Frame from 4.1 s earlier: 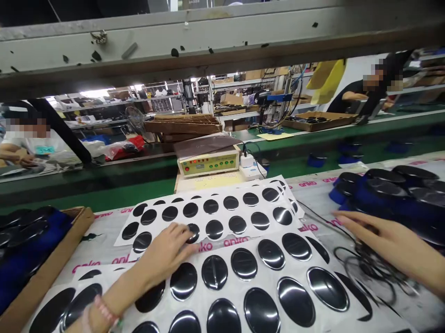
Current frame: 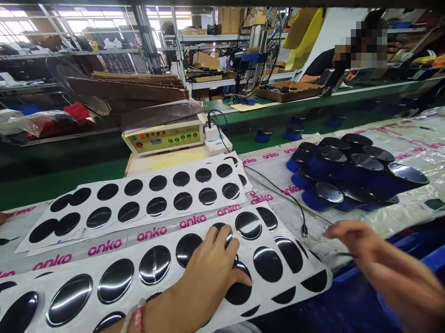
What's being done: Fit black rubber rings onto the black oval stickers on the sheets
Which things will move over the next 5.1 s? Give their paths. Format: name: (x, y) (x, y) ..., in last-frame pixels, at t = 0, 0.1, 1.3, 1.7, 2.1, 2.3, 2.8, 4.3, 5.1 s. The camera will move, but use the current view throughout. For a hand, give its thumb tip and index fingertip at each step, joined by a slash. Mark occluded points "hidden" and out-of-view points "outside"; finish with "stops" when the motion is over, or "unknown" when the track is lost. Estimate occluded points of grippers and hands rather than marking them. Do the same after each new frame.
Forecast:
white sheet of black oval stickers: (156, 289) (156, 289) (127, 301) (119, 320) (110, 308) stops
small bunch of black rubber rings: hidden (384, 262) (291, 224) (265, 257) (218, 239) (224, 238) (253, 274) (249, 293) (211, 303)
left hand: (243, 277)/(236, 247) (241, 275)/(236, 252) (237, 278)/(227, 244) (199, 284)/(193, 258) (198, 258)/(191, 237) (198, 258)/(190, 236) (197, 275)/(200, 258) (155, 305)/(167, 287) (185, 304)/(178, 257)
right hand: (353, 256)/(352, 262) (357, 247)/(363, 248) (278, 225)/(285, 227) (257, 237)/(239, 223) (217, 236)/(209, 240) (227, 227)/(229, 237) (241, 270)/(222, 253) (240, 290)/(224, 271) (219, 284)/(174, 275)

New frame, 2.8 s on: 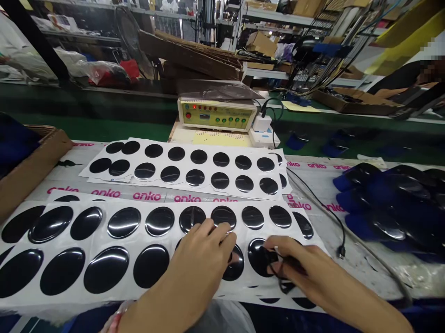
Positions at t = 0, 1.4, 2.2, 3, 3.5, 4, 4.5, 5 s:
bundle of black rubber rings: hidden (188, 267) hidden hidden (187, 252) hidden hidden (151, 241)
small bunch of black rubber rings: (285, 271) (283, 286) (241, 279) (263, 255) (278, 239) (233, 230) (240, 231) (232, 237)
left hand: (228, 250)/(233, 237) (192, 260)/(206, 250) (210, 269)/(208, 229) (215, 272)/(210, 230) (197, 246)/(203, 237) (205, 258)/(199, 216) (207, 260)/(202, 218) (164, 220)/(170, 226)
right hand: (271, 264)/(253, 241) (271, 280)/(256, 258) (247, 266)/(208, 243) unknown

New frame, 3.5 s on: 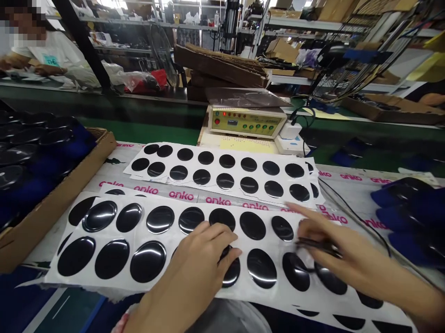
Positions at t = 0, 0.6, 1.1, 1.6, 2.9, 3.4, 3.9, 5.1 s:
bundle of black rubber rings: (225, 252) hidden hidden (200, 237) (208, 247) (205, 246) (143, 249) (179, 234)
small bunch of black rubber rings: (321, 250) (266, 235) (274, 237) (276, 242) (248, 274) (259, 257) (271, 238) (271, 270)
left hand: (236, 247)/(240, 239) (237, 261)/(229, 218) (240, 263)/(233, 221) (214, 218)/(214, 225) (214, 250)/(210, 217) (215, 248)/(210, 216) (170, 231)/(176, 228) (185, 235)/(188, 213)
right hand: (310, 243)/(288, 210) (265, 227)/(250, 221) (277, 230)/(266, 230) (267, 247)/(261, 231) (249, 271)/(225, 258) unknown

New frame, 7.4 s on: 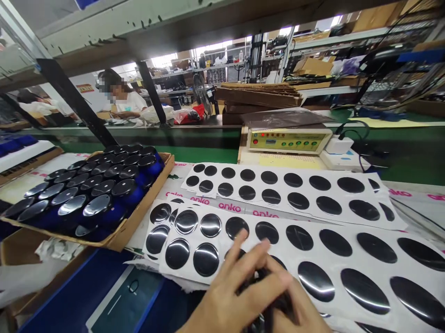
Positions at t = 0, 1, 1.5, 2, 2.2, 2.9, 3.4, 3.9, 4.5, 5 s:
bundle of black rubber rings: (256, 289) (212, 256) (213, 257) (215, 257) (215, 257) (214, 258) (168, 248) (178, 245) (179, 246) (176, 244)
left hand: (258, 290)/(260, 270) (218, 268)/(212, 227) (219, 268)/(212, 228) (219, 271)/(212, 229) (220, 271)/(213, 229) (220, 267)/(214, 230) (169, 220)/(170, 227) (175, 217)/(179, 219) (174, 218)/(181, 218) (170, 218)/(175, 222)
right hand: (255, 292)/(236, 259) (243, 270)/(223, 268) (253, 266)/(263, 274) (265, 246)/(279, 260) (247, 227)/(242, 223) (273, 221)/(292, 231) (212, 227)/(205, 220) (234, 215)/(240, 223) (207, 260)/(197, 249) (206, 256)/(202, 254)

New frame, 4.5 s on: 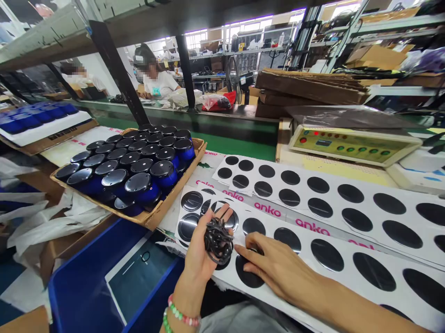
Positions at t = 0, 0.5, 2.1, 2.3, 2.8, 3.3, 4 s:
bundle of black rubber rings: (218, 241) (215, 238) hidden (221, 216) (166, 226) (210, 241) (146, 303)
left hand: (212, 210)/(222, 212) (208, 209)/(215, 215) (221, 229)/(224, 230) (216, 222)/(217, 224) (185, 221)/(180, 223) (208, 248)/(215, 237) (158, 292)/(161, 299)
right hand: (247, 262)/(233, 247) (246, 258)/(239, 253) (263, 249)/(247, 244) (265, 250)/(253, 251) (258, 233)/(248, 240) (236, 248)/(218, 231) (239, 242)/(218, 221)

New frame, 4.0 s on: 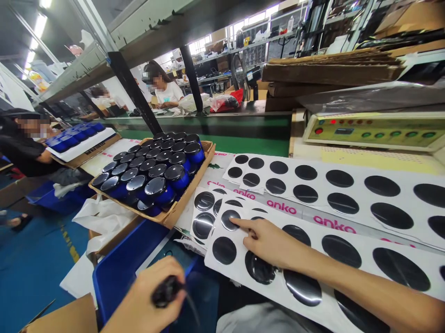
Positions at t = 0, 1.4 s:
bundle of black rubber rings: (167, 291) (210, 165)
left hand: (177, 283)/(179, 289) (196, 157)/(200, 153)
right hand: (251, 241)/(230, 220) (209, 165)/(212, 163)

